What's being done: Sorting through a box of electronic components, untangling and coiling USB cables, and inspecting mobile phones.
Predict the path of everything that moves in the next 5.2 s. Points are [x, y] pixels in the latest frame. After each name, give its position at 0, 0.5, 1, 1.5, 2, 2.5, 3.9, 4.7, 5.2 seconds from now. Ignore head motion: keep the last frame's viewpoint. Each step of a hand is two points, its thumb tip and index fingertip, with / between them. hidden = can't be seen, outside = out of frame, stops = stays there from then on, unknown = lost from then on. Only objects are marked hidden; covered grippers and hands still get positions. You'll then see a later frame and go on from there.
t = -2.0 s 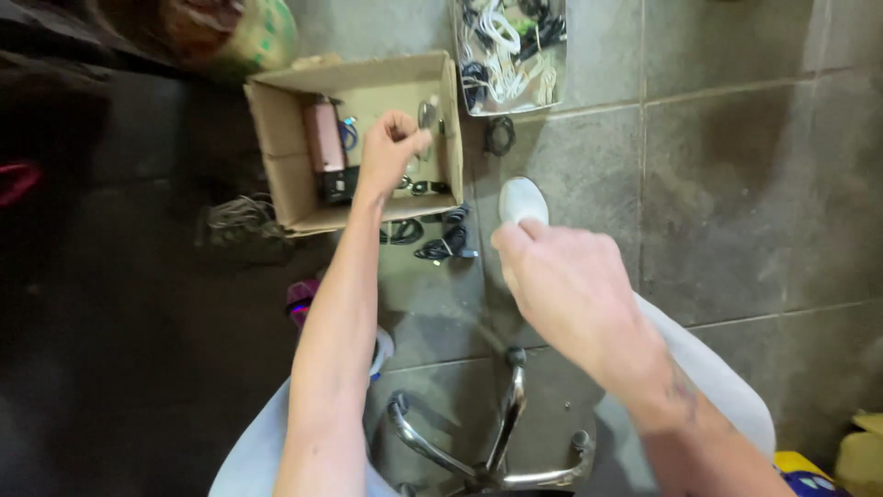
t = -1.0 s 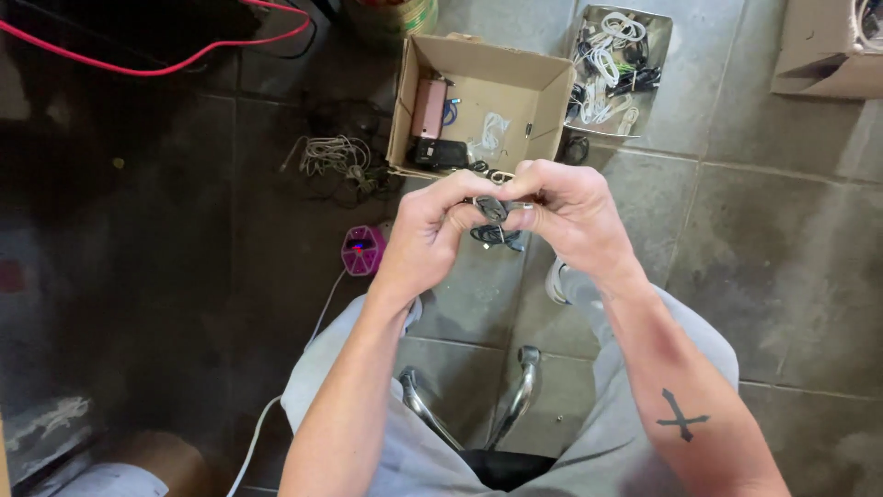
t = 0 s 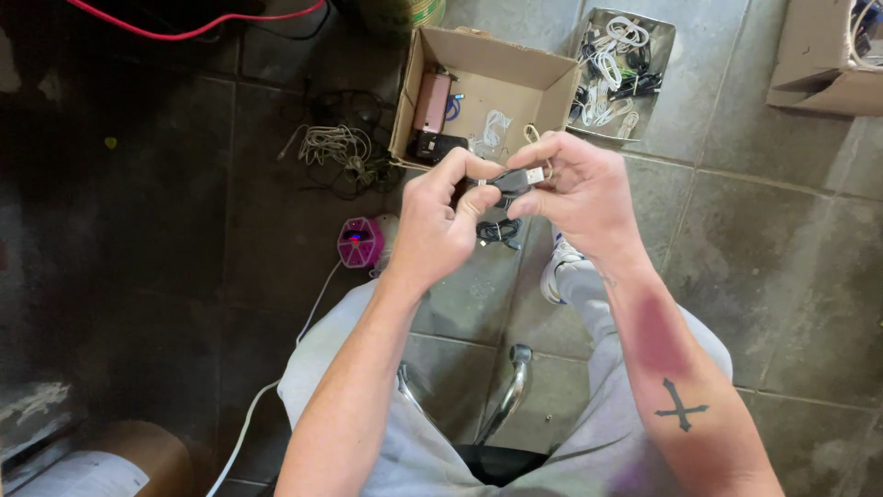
bundled dark USB cable: [499, 185] [500, 175] [498, 172] [495, 172] [508, 170] [477, 161] [485, 161] [483, 165] [519, 142]
left hand: [498, 188]/[497, 177] [485, 165]/[503, 185] [507, 172]/[512, 165] [496, 163]/[502, 158] [504, 167]/[515, 172] [465, 140]/[478, 151] [464, 142]/[478, 152] [462, 145]/[480, 154] [508, 155]/[525, 123]
right hand: [502, 210]/[510, 161] [518, 158]/[514, 172] [514, 168]/[510, 153] [508, 169]/[505, 159] [523, 169]/[539, 201] [498, 173]/[499, 179] [504, 179]/[496, 180] [504, 179]/[493, 172] [527, 156]/[523, 138]

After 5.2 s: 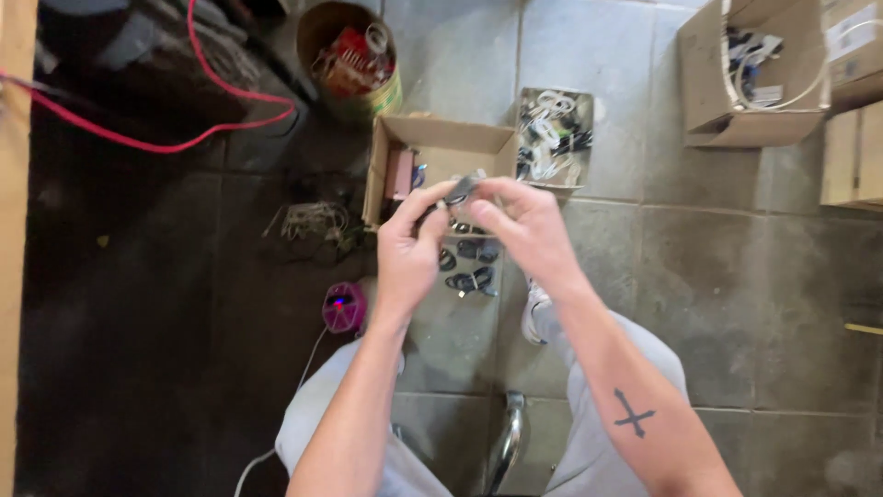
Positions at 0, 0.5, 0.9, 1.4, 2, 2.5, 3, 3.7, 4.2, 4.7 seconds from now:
bundled dark USB cable: [457, 195] [450, 203] [449, 194] [433, 197] [458, 229] hidden hidden hidden hidden hidden
left hand: [449, 206]/[457, 179] [454, 223]/[431, 197] [431, 203]/[424, 191] [414, 201]/[409, 186] [458, 241]/[453, 233] [482, 207]/[490, 204] [443, 205]/[449, 199] [457, 200]/[461, 198] [450, 198]/[455, 196] [409, 196]/[414, 192]
right hand: [466, 206]/[461, 192] [491, 187]/[479, 179] [483, 191]/[480, 181] [465, 216]/[468, 192] [449, 314]/[454, 324] [439, 312]/[441, 325] [421, 326]/[423, 337] [424, 335]/[416, 335] [421, 336]/[412, 335] [409, 330]/[404, 331]

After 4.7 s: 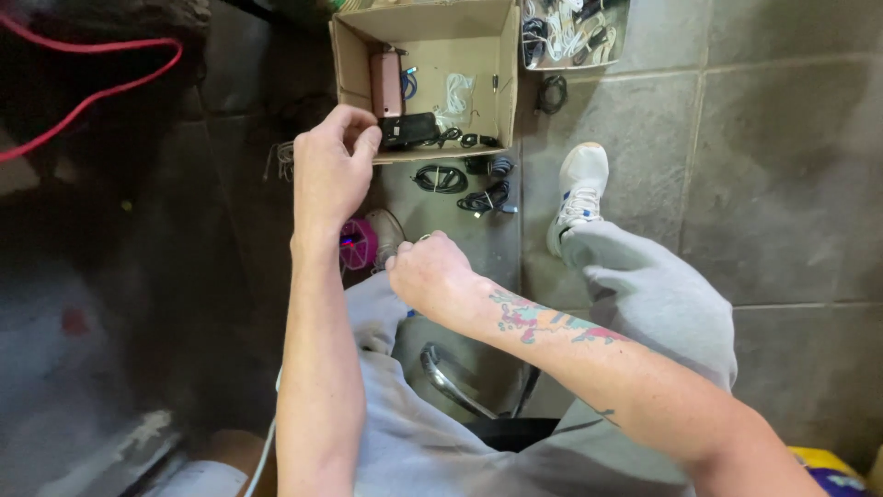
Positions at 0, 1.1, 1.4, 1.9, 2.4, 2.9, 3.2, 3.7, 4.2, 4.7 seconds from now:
pink smartphone with white front: [386, 84] [366, 90] [418, 106] [446, 203] [426, 183] [415, 140] [445, 229] [421, 192] [447, 174] [461, 217]
left hand: [375, 131]/[381, 124] [360, 117]/[368, 114] [383, 102]/[374, 99] [402, 147]/[387, 145] [436, 196]/[393, 170] [488, 253]/[443, 132] [410, 218]/[351, 90] [313, 164]/[402, 116] [425, 191]/[425, 158] [422, 175]/[413, 113]
right hand: [412, 274]/[409, 274] [440, 292]/[439, 287] [454, 239]/[456, 240] [424, 206]/[440, 200] [430, 138]/[407, 160] [453, 147]/[415, 126] [413, 193]/[390, 183] [417, 187]/[410, 154] [422, 192]/[436, 166] [432, 171]/[429, 174]

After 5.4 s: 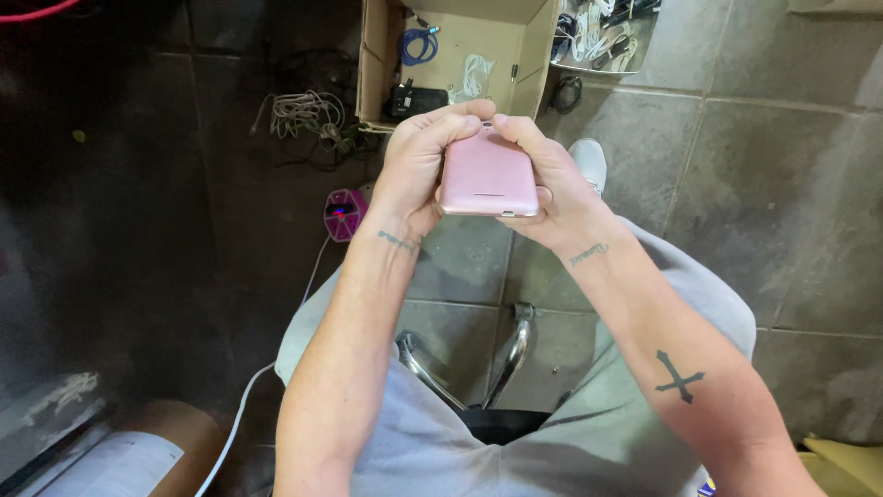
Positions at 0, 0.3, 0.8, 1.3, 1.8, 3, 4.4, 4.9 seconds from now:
pink smartphone with white front: [488, 171] [489, 170] [489, 172] [489, 133] [427, 148] [392, 124] [406, 122] [410, 125]
left hand: [477, 125]/[486, 108] [482, 126]/[494, 111] [483, 123]/[495, 108] [451, 88]/[462, 59] [390, 70]/[465, 70] [360, 67]/[360, 77] [388, 73]/[373, 72] [386, 75]/[375, 88]
right hand: [496, 125]/[480, 144] [501, 119]/[489, 149] [503, 117]/[489, 143] [541, 94]/[508, 119] [541, 95]/[529, 107] [443, 201]/[438, 203] [473, 182]/[440, 157] [479, 180]/[445, 151]

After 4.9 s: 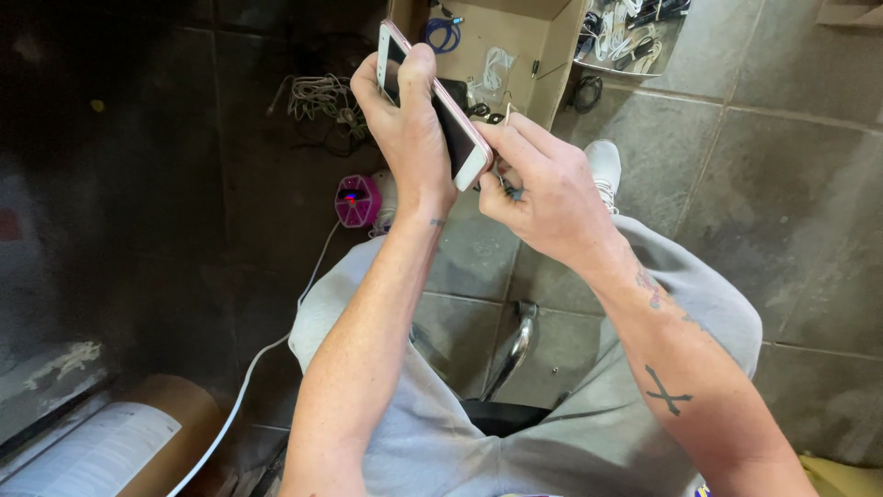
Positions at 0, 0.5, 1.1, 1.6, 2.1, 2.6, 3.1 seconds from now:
pink smartphone with white front: [436, 108] [441, 107] [466, 98] [489, 98] [507, 119] [515, 114] [520, 122]
left hand: [417, 55]/[402, 69] [427, 61]/[407, 51] [494, 115]/[430, 11] [508, 147]/[510, 70] [507, 173]/[523, 79] [521, 169]/[516, 81] [517, 184]/[523, 99]
right hand: [501, 167]/[469, 135] [499, 184]/[466, 133] [492, 195]/[481, 110] [507, 188]/[496, 114] [546, 148]/[549, 30] [540, 154]/[524, 35] [519, 137]/[530, 43]

